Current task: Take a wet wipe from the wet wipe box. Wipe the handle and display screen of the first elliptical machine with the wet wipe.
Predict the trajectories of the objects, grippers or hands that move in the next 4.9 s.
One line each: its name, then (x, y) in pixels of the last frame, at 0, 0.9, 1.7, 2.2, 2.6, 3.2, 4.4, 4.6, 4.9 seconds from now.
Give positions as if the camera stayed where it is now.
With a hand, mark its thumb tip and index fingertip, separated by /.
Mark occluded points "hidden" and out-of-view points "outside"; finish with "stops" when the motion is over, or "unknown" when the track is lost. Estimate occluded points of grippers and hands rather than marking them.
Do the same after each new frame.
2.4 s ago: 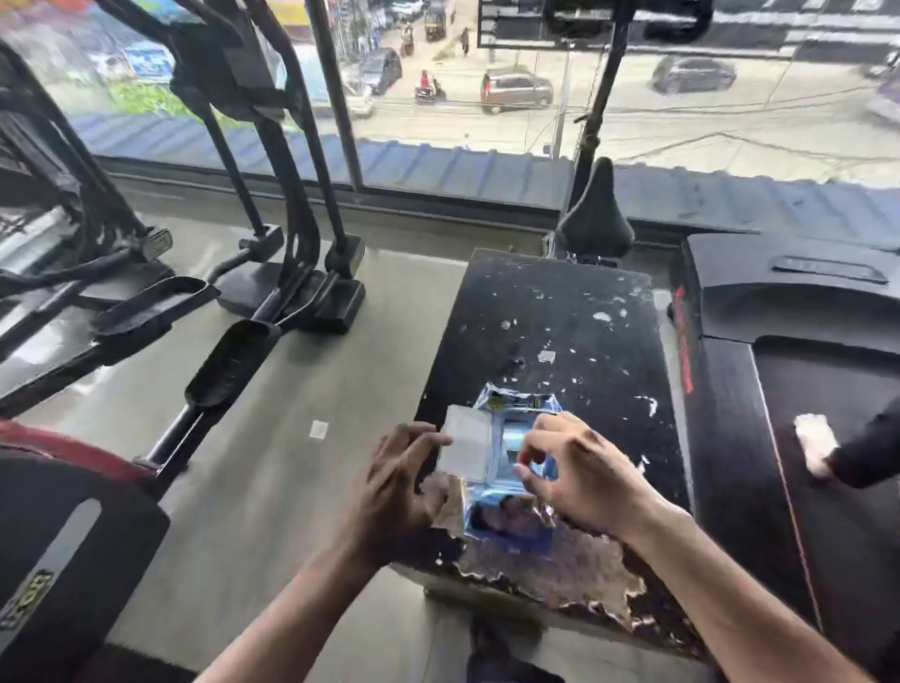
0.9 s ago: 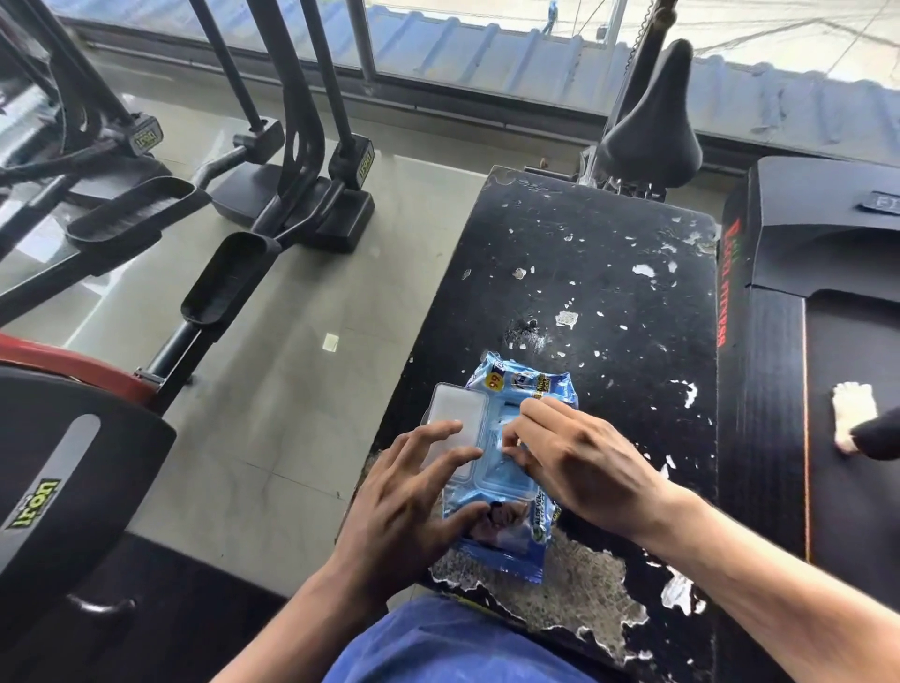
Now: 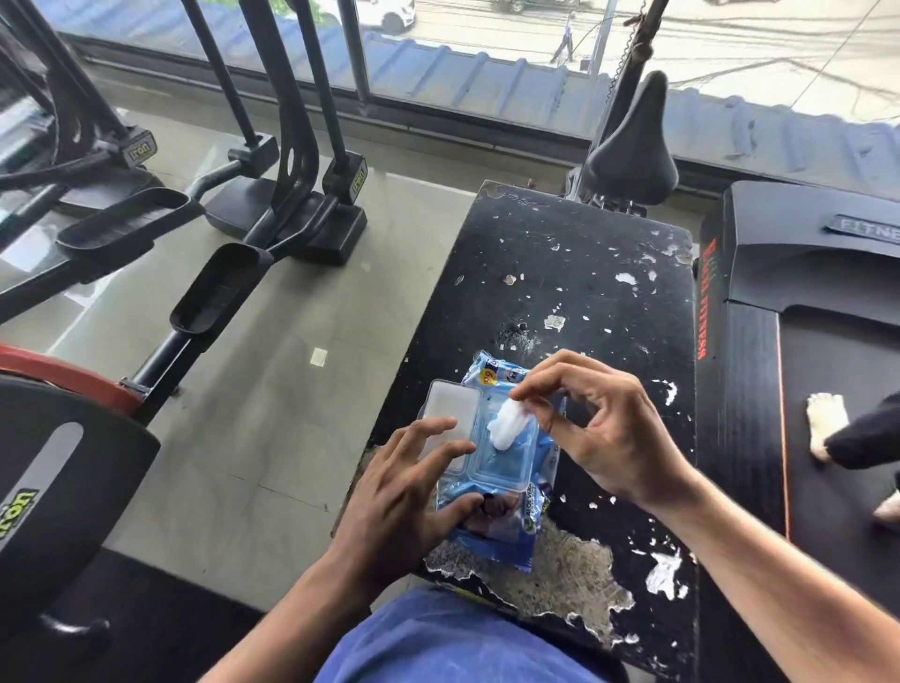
white wet wipe: (508, 424) (510, 438) (558, 409) (573, 404) (528, 397) (301, 384) outside outside outside
left hand: (474, 496)/(467, 450) (474, 502)/(465, 454) (480, 506)/(472, 453) (442, 476)/(443, 435) (462, 410)/(448, 343) (264, 344)/(261, 356) outside outside outside
right hand: (522, 404)/(515, 397) (522, 430)/(530, 425) (571, 325)/(537, 321) (555, 296)/(557, 290) (487, 301)/(496, 288) (348, 346)/(382, 334) outside outside outside

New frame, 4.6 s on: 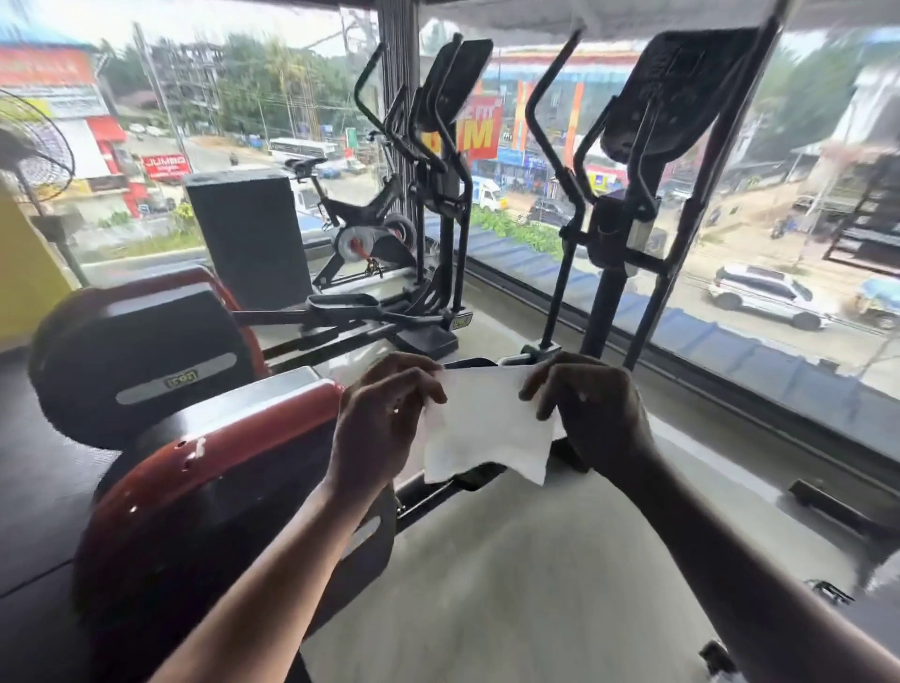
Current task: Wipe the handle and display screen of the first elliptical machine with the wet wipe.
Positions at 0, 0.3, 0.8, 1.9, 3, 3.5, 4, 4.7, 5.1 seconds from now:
white wet wipe: (487, 421) (522, 353) (527, 299) (621, 271) (652, 189) (657, 200) (671, 189) (691, 161) (794, 41)
left hand: (416, 385)/(435, 399) (467, 321)/(486, 318) (518, 271)/(513, 270) (609, 263)/(604, 254) (631, 186)/(642, 186) (657, 189)/(661, 187) (662, 190)/(665, 185) (690, 142)/(692, 137) (729, 117)/(716, 84)
right hand: (562, 398)/(541, 417) (573, 323)/(557, 316) (558, 289)/(555, 282) (635, 264)/(632, 259) (668, 180)/(670, 177) (673, 199)/(682, 205) (675, 192)/(699, 172) (703, 150)/(699, 143) (805, 25)/(805, 8)

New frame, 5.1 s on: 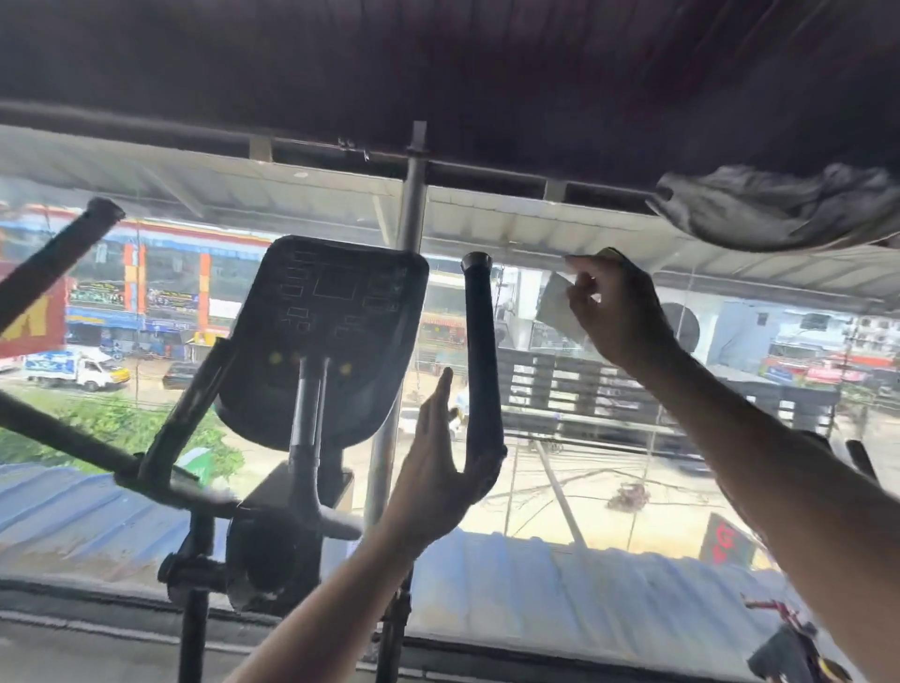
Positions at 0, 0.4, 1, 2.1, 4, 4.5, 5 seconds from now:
white wet wipe: (561, 306) (498, 226) (468, 268) (478, 311) (491, 271) (496, 286) (494, 302)
left hand: (512, 445)/(454, 366) (505, 372)/(476, 322) (517, 426)/(489, 373) (518, 452)/(482, 392) (492, 403)/(485, 392) (506, 426)/(485, 393) (496, 429)/(470, 390)
right hand: (575, 285)/(562, 257) (507, 228)/(488, 212) (481, 280)/(470, 286) (478, 306)/(472, 314) (495, 265)/(492, 258) (495, 288)/(493, 291) (493, 312)/(493, 309)

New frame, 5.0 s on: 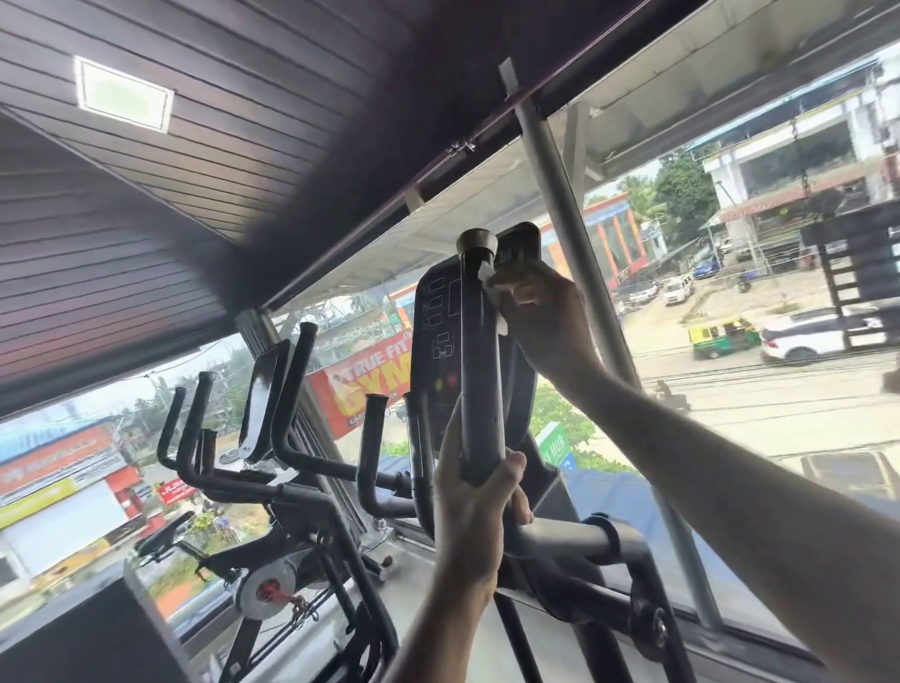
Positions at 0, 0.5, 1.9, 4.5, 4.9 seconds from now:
white wet wipe: (491, 287) (501, 277) (513, 301) (451, 420) (447, 417)
left hand: (520, 460)/(490, 411) (520, 463)/(492, 419) (561, 541)/(544, 507) (573, 554)/(536, 545) (560, 560)/(496, 449)
right hand: (498, 299)/(493, 296) (494, 275)/(492, 265) (504, 313)/(500, 307) (446, 428)/(459, 425) (445, 417)/(450, 409)

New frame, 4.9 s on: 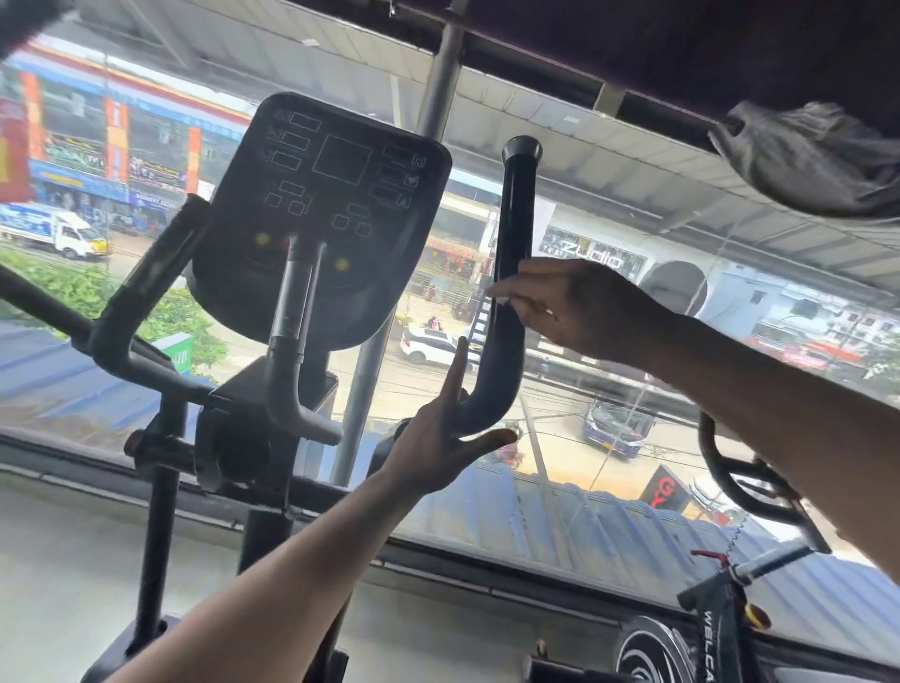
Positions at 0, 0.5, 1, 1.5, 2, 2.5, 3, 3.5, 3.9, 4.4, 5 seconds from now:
white wet wipe: (499, 294) (495, 308) (499, 308) (491, 318) (493, 351) (495, 360) (503, 328) (518, 360) (544, 411) (539, 398) (484, 405)
left hand: (516, 435)/(463, 339) (435, 407)/(412, 317) (354, 339)/(324, 270) (349, 341)/(317, 269) (346, 332)/(307, 267) (325, 318)/(289, 260) (320, 323)/(293, 267) (329, 330)/(296, 270) (426, 275)/(396, 194) (591, 279)/(561, 198) (529, 290)/(530, 202)
right hand: (513, 294)/(494, 288) (509, 320)/(491, 304) (513, 312)/(500, 303) (495, 339)/(484, 330) (512, 360)/(495, 348) (519, 353)/(502, 340) (525, 334)/(504, 323) (516, 380)/(516, 374) (554, 407)/(552, 407) (533, 393)/(541, 395) (483, 398)/(478, 394)

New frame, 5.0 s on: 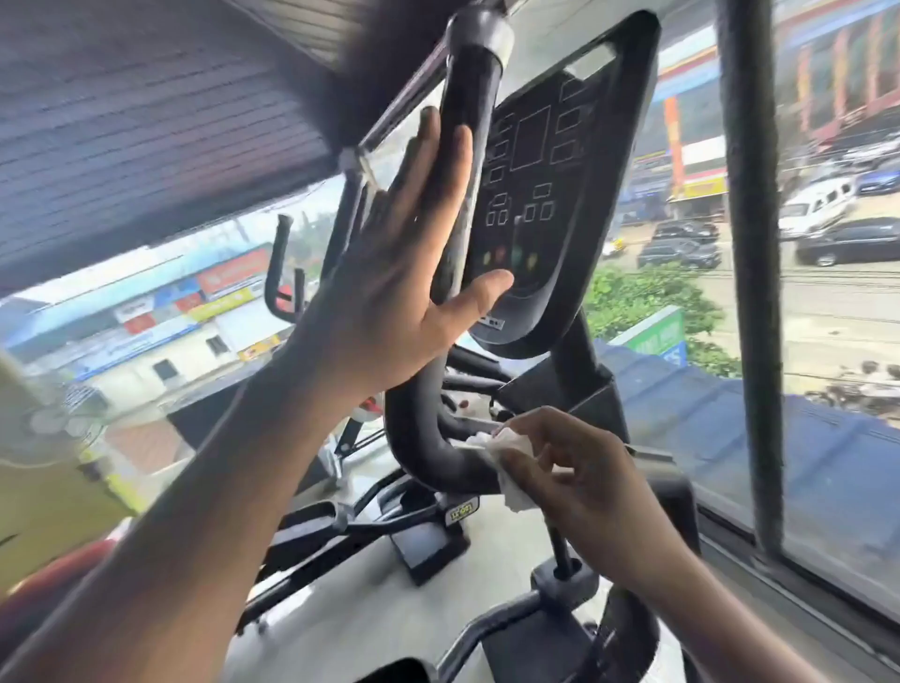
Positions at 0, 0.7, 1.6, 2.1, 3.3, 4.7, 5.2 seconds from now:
white wet wipe: (509, 463) (595, 458) (579, 453) (575, 454) (473, 455) (620, 467) (532, 489)
left hand: (504, 279)/(449, 140) (498, 386)/(459, 299) (487, 376)/(450, 254) (485, 351)/(430, 236) (519, 319)/(428, 247) (476, 368)/(439, 243) (514, 351)/(451, 241)
right hand: (501, 453)/(502, 445) (613, 453)/(596, 463) (585, 455)/(587, 467) (574, 453)/(573, 462) (460, 438)/(453, 467) (627, 466)/(601, 458) (540, 491)/(524, 455)

